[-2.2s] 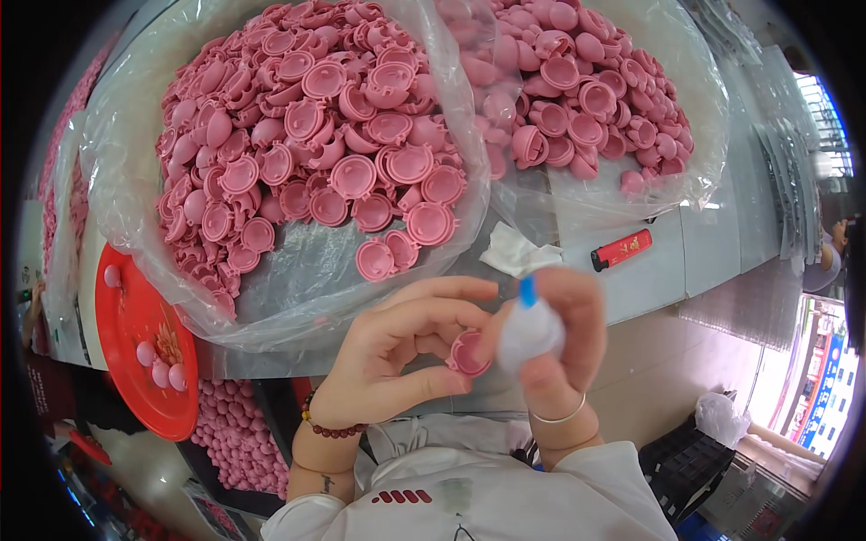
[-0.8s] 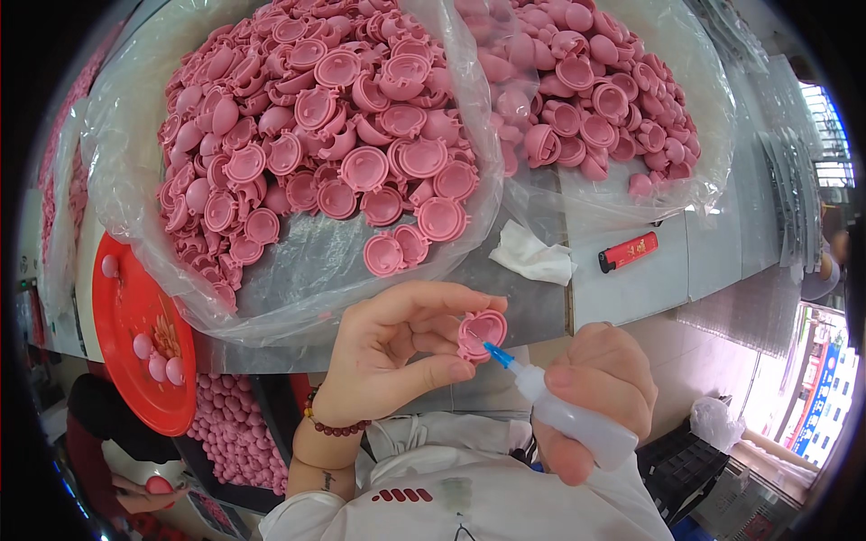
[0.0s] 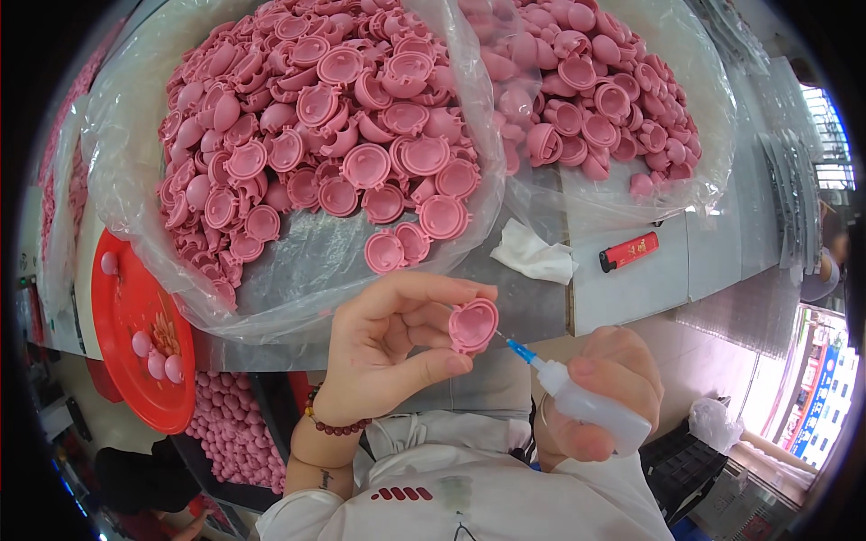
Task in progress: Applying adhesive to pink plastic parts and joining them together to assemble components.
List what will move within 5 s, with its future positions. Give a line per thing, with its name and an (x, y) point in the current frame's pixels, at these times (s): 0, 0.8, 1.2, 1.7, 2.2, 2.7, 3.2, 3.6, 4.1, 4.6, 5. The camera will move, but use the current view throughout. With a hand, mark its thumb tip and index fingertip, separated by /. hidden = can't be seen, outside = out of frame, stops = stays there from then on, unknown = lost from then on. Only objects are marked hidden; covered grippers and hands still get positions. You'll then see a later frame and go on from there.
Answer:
glue bottle with blue nozzle: (590, 404) (610, 376) (714, 248) stops
pink rimmed half-shell: (474, 326) (475, 323) (468, 327) (454, 322) (449, 319) (471, 330) (469, 339) (468, 353) (463, 366) (463, 404) (389, 369)
pink domed half-shell: hidden hidden (590, 167) (598, 162) (512, 316) (514, 348) (476, 341) (458, 356) (457, 367) (457, 409) (380, 376)
left hand: (471, 368)/(454, 291) (466, 358)/(469, 283) (455, 361)/(460, 276) (439, 352)/(449, 267) (439, 358)/(443, 267) (469, 372)/(460, 293) (469, 377)/(469, 304) (475, 392)/(476, 321) (461, 409)/(466, 337) (428, 363)/(483, 347) (405, 369)/(434, 349)
right hand: (562, 471)/(577, 362) (590, 419)/(613, 319) (710, 248)/(729, 246) (608, 182)/(618, 155) (543, 317)/(547, 270) (507, 362)/(534, 298) (486, 372)/(506, 318) (477, 392)/(507, 346) (438, 425)/(463, 309) (438, 423)/(457, 364) (516, 402)/(552, 311)

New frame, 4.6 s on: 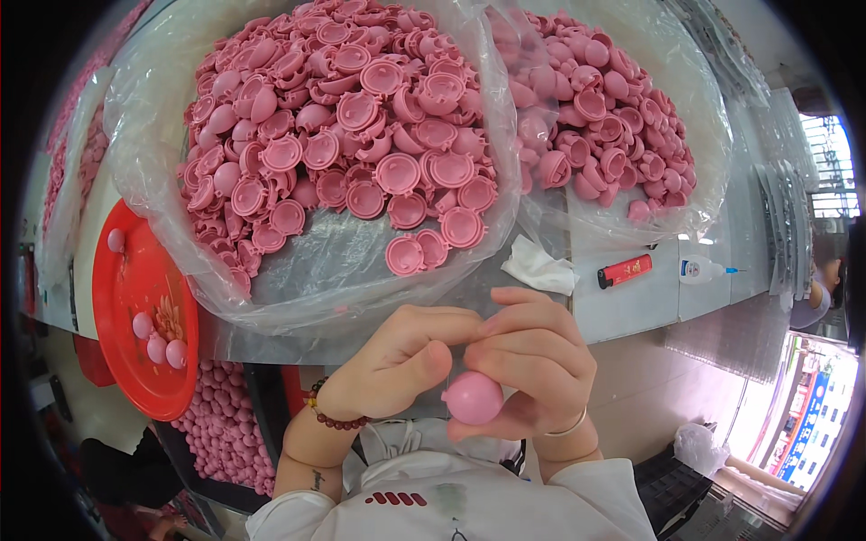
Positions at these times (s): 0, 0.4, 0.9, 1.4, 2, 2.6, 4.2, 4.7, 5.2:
glue bottle with blue nozzle: (700, 270) (700, 270) (702, 266) (671, 319) (533, 371) (553, 348) (578, 382) (571, 401) (649, 340)
pink rimmed half-shell: (474, 398) (405, 363) hidden hidden hidden hidden hidden hidden hidden
pink domed half-shell: (474, 398) (403, 365) hidden hidden hidden hidden hidden hidden hidden
pink rimmed half-shell: (405, 256) (405, 256) (405, 256) (400, 246) (469, 356) (468, 336) hidden (467, 335) (472, 344)
left hand: (447, 355)/(490, 349) (422, 362)/(446, 348) (202, 280)/(183, 256) (398, 274)/(398, 257) (456, 349)/(477, 314) (449, 344)/(462, 295) unknown
right hand: (447, 417)/(472, 359) (520, 400)/(556, 316) (692, 258)/(702, 251) (670, 310)/(664, 289) (522, 403)/(498, 355) (548, 394)/(514, 330) (551, 413)/(560, 338) (551, 451)/(543, 365) (660, 373)/(671, 291)

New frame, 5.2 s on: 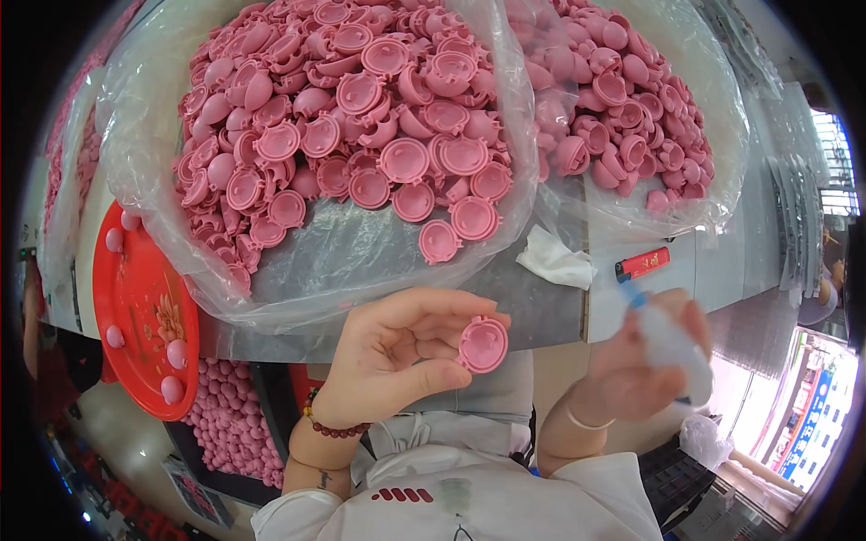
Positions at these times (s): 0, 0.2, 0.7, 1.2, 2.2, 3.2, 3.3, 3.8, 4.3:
glue bottle with blue nozzle: (671, 349) (727, 274) (714, 256) stops
pink rimmed half-shell: (483, 345) (483, 346) (487, 345) (486, 346) (482, 333) (456, 359) (455, 361) (459, 395) (470, 388)
pink domed half-shell: hidden (655, 202) (655, 202) (639, 205) (547, 323) (456, 359) (455, 361) (459, 395) (470, 388)
left hand: (468, 376)/(480, 302) (474, 381)/(477, 304) (476, 382)/(490, 309) (472, 384)/(490, 308) (472, 369)/(474, 292) (475, 396)/(474, 342) (476, 402)/(472, 348) (437, 397)/(483, 359) (448, 369)/(487, 343)
right hand: (678, 379)/(691, 292) (724, 276)/(741, 266) (660, 223)/(684, 203) (638, 219)/(646, 195) (524, 350)/(538, 299) (435, 425)/(453, 301) (436, 420)/(459, 309) (437, 415)/(451, 359) (459, 426)/(478, 342)

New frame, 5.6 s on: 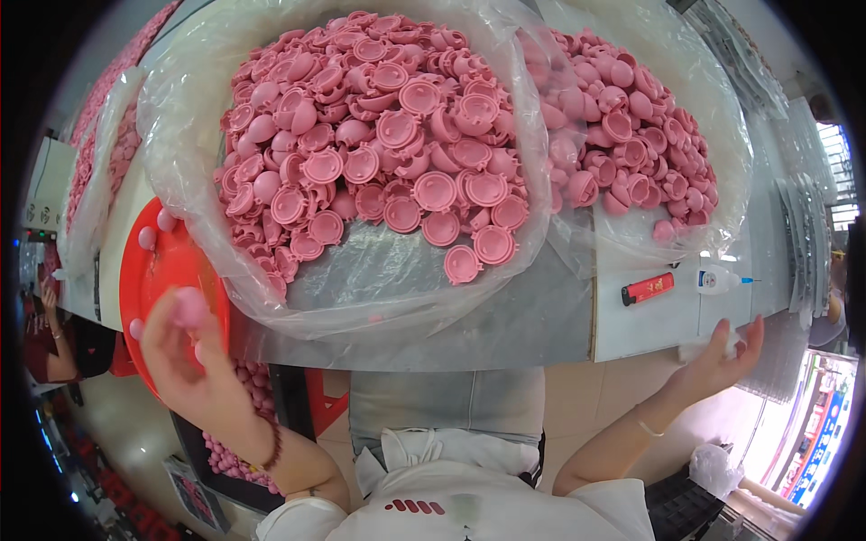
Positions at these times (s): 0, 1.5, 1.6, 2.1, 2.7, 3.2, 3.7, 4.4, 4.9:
glue bottle with blue nozzle: (717, 280) (717, 280) (717, 280) (583, 349) (616, 348) (579, 417) (583, 401) (597, 407) (604, 402)
white tissue: (724, 346) (589, 287) stops
pink rimmed half-shell: hidden (431, 349) (453, 349) (499, 356) (488, 356) (495, 357) (493, 359) (485, 351) (487, 355)
left hand: (212, 323)/(183, 303) (406, 357)/(426, 340) (431, 349)/(451, 340) (488, 374)/(495, 338) (475, 389)/(489, 323) (477, 387)/(494, 326) (477, 389)/(495, 328) (474, 385)/(481, 321) (474, 387)/(484, 324)
right hand: (723, 319)/(750, 314) (738, 318)/(744, 316) (729, 296)/(737, 295) (577, 385)/(558, 338) (603, 385)/(599, 284) (542, 475)/(554, 378) (524, 439)/(556, 367) (548, 439)/(571, 374) (563, 432)/(578, 373)

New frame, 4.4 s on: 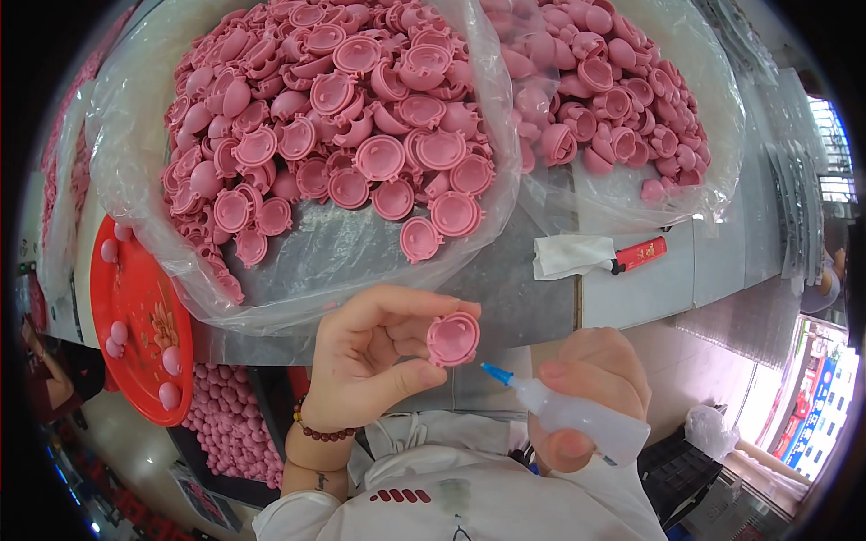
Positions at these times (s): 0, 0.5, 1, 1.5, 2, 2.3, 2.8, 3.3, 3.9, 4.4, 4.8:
glue bottle with blue nozzle: (582, 418) (592, 412) (647, 370) (719, 250) stops
pink rimmed half-shell: (453, 338) (456, 342) (457, 351) (458, 344) (456, 341) (454, 338) (451, 331) (461, 351) (447, 350) (438, 366) (434, 408)
pink domed half-shell: (652, 191) (652, 191) (652, 191) (652, 191) (655, 199) (654, 188) (508, 312) (480, 356) (447, 350) (438, 366) (434, 408)
right hand: (527, 444)/(552, 367) (545, 435)/(561, 363) (637, 409)/(652, 316) (727, 254)/(754, 262) (664, 209)/(660, 187) (657, 199)/(661, 173) (510, 332)/(522, 288) (478, 375)/(486, 327) (458, 403)/(472, 350) (423, 426)/(432, 311) (434, 424)/(430, 376)

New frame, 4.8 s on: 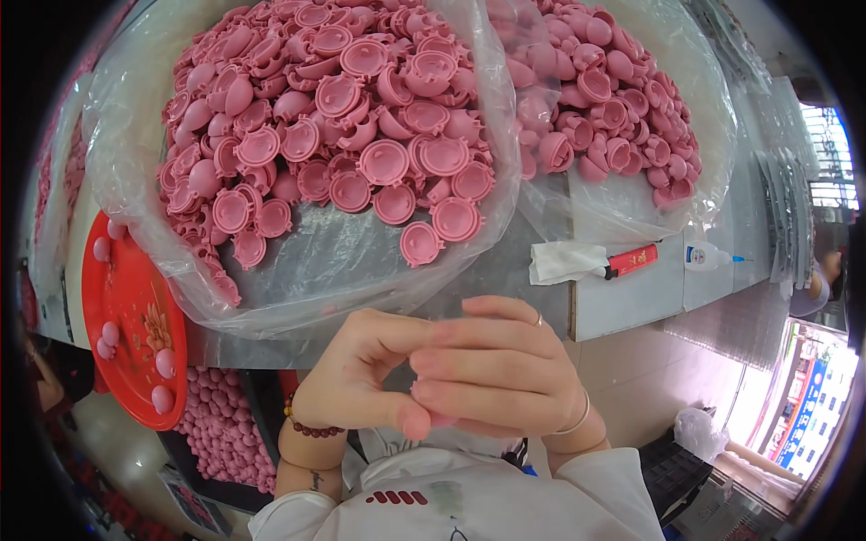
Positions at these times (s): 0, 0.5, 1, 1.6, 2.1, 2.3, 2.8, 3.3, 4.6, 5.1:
glue bottle with blue nozzle: (705, 256) (705, 256) (705, 256) (705, 256) (705, 256) (705, 256) (705, 256) (706, 252) (618, 372) (573, 405)
white tissue: (567, 261) (567, 261) (552, 262) (511, 283) (437, 381) (502, 393) (545, 250) stops
pink rimmed half-shell: (436, 410) (466, 409) (438, 382) (447, 370) (476, 345) (452, 355) (152, 326) hidden hidden hidden
pink domed half-shell: (436, 410) (466, 409) (438, 382) (447, 370) (476, 345) (452, 355) (154, 326) hidden hidden hidden
pink rimmed half-shell: hidden hidden hidden hidden hidden hidden (237, 210) (244, 246) (459, 353) (462, 346)
left hand: (420, 437)/(452, 372) (407, 395)/(461, 371) (441, 438)/(432, 343) (465, 425)/(438, 348) (464, 382)/(455, 343) (465, 382)/(446, 335) (174, 338)/(142, 319) (263, 274)/(245, 255) (447, 392)/(449, 311) (450, 381)/(461, 312)
right hand: (433, 425)/(432, 378) (445, 441)/(455, 372) (563, 288)/(579, 259) (517, 299)/(507, 276) (457, 413)/(436, 414) (527, 415)/(533, 415) (679, 315)/(692, 294) (699, 244)/(706, 235) (590, 438)/(592, 322) (521, 465)/(530, 364)

